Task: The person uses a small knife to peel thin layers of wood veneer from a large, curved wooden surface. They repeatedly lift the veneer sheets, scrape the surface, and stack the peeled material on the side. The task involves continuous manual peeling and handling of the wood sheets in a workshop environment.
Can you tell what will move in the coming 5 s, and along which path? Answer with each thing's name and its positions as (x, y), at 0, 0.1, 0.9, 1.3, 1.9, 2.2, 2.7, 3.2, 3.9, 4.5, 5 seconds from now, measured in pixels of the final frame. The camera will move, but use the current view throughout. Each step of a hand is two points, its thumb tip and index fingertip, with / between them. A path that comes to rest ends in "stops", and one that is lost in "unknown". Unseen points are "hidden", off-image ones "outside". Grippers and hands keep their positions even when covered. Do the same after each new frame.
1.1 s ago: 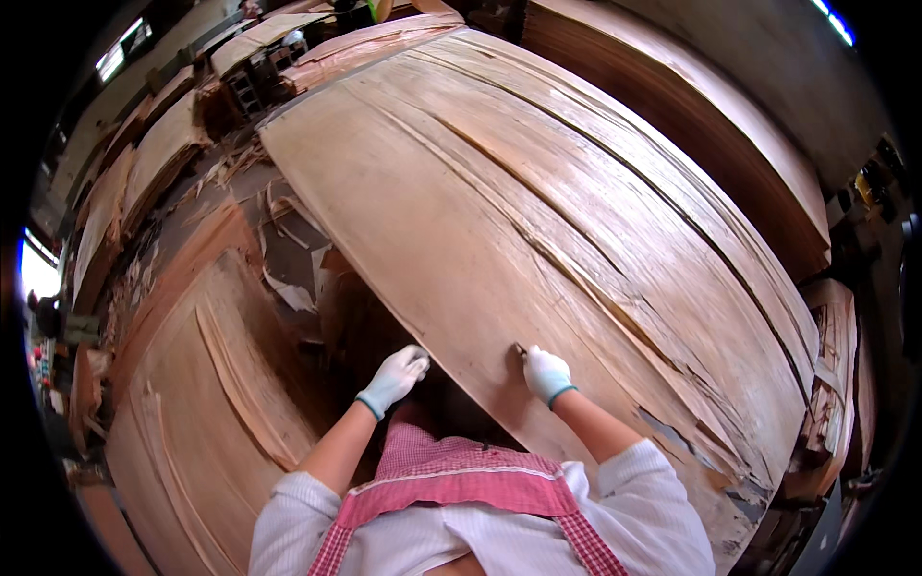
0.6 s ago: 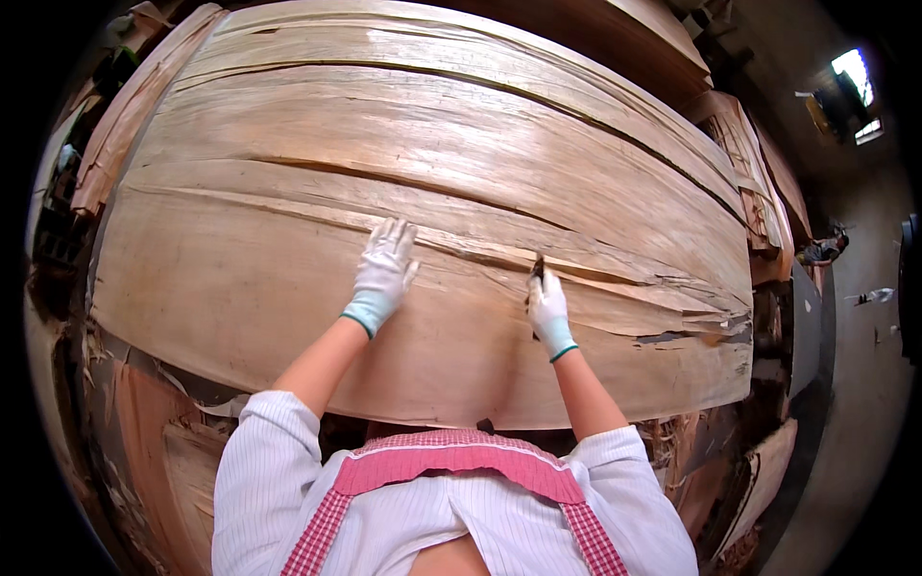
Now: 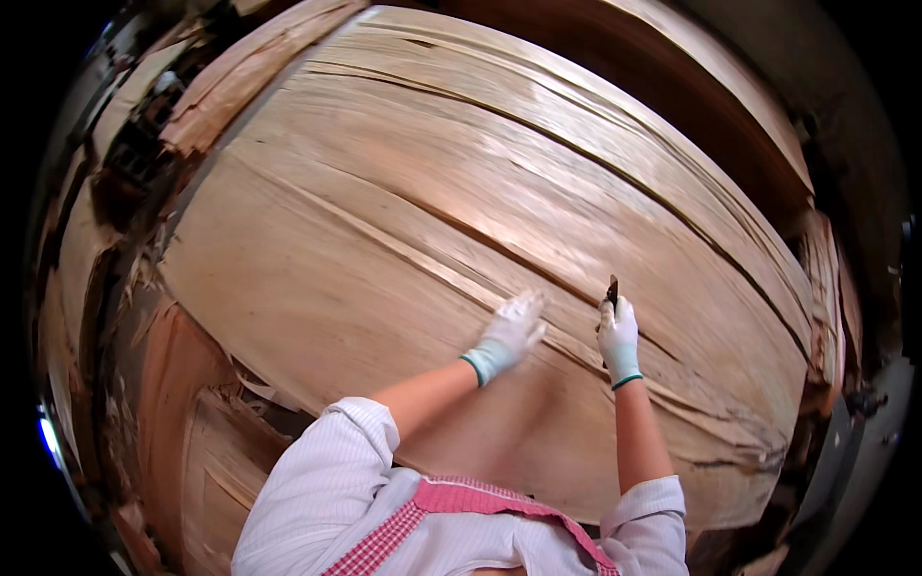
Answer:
small dark knife: (612, 291) (596, 263) (581, 257) (580, 257) (576, 261) (581, 271) (373, 134) (390, 177) (590, 306) (677, 348) (707, 369)
long thin wood veneer strip: (497, 206) (497, 206) (433, 127) (453, 110) (428, 154) (412, 154) (369, 151) (544, 257) stops
left hand: (537, 322)/(535, 293) (484, 253)/(477, 235) (413, 61)/(400, 58) (408, 58)/(396, 49) (452, 180)/(445, 159) (376, 146)/(368, 129) (326, 129)/(323, 115) (315, 132)/(319, 118) (426, 181)/(433, 162) (546, 262)/(548, 243) (709, 355)/(714, 338)
right hand: (607, 303)/(607, 307) (594, 277)/(597, 280) (580, 266)/(585, 276) (579, 264)/(583, 273) (577, 270)/(584, 279) (581, 275)/(587, 283) (380, 140)/(389, 142) (392, 179)/(402, 180) (598, 315)/(604, 317) (682, 356)/(680, 357) (714, 377)/(712, 373)

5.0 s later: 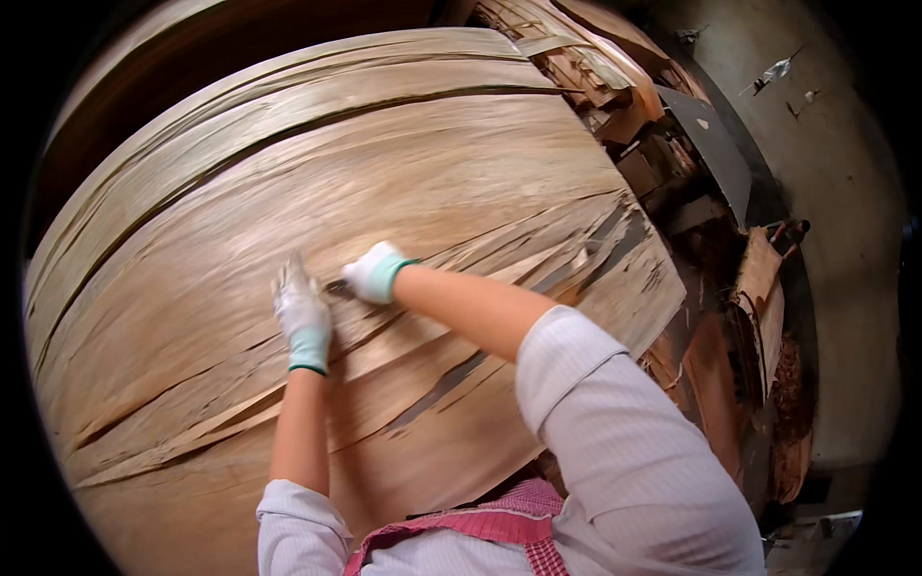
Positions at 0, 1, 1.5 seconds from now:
small dark knife: (339, 287) (537, 211) (614, 187)
left hand: (307, 279)/(296, 254) (434, 230)/(426, 208) (464, 187)/(450, 179)
right hand: (359, 284)/(361, 278) (644, 189)/(644, 186) (621, 198)/(614, 187)

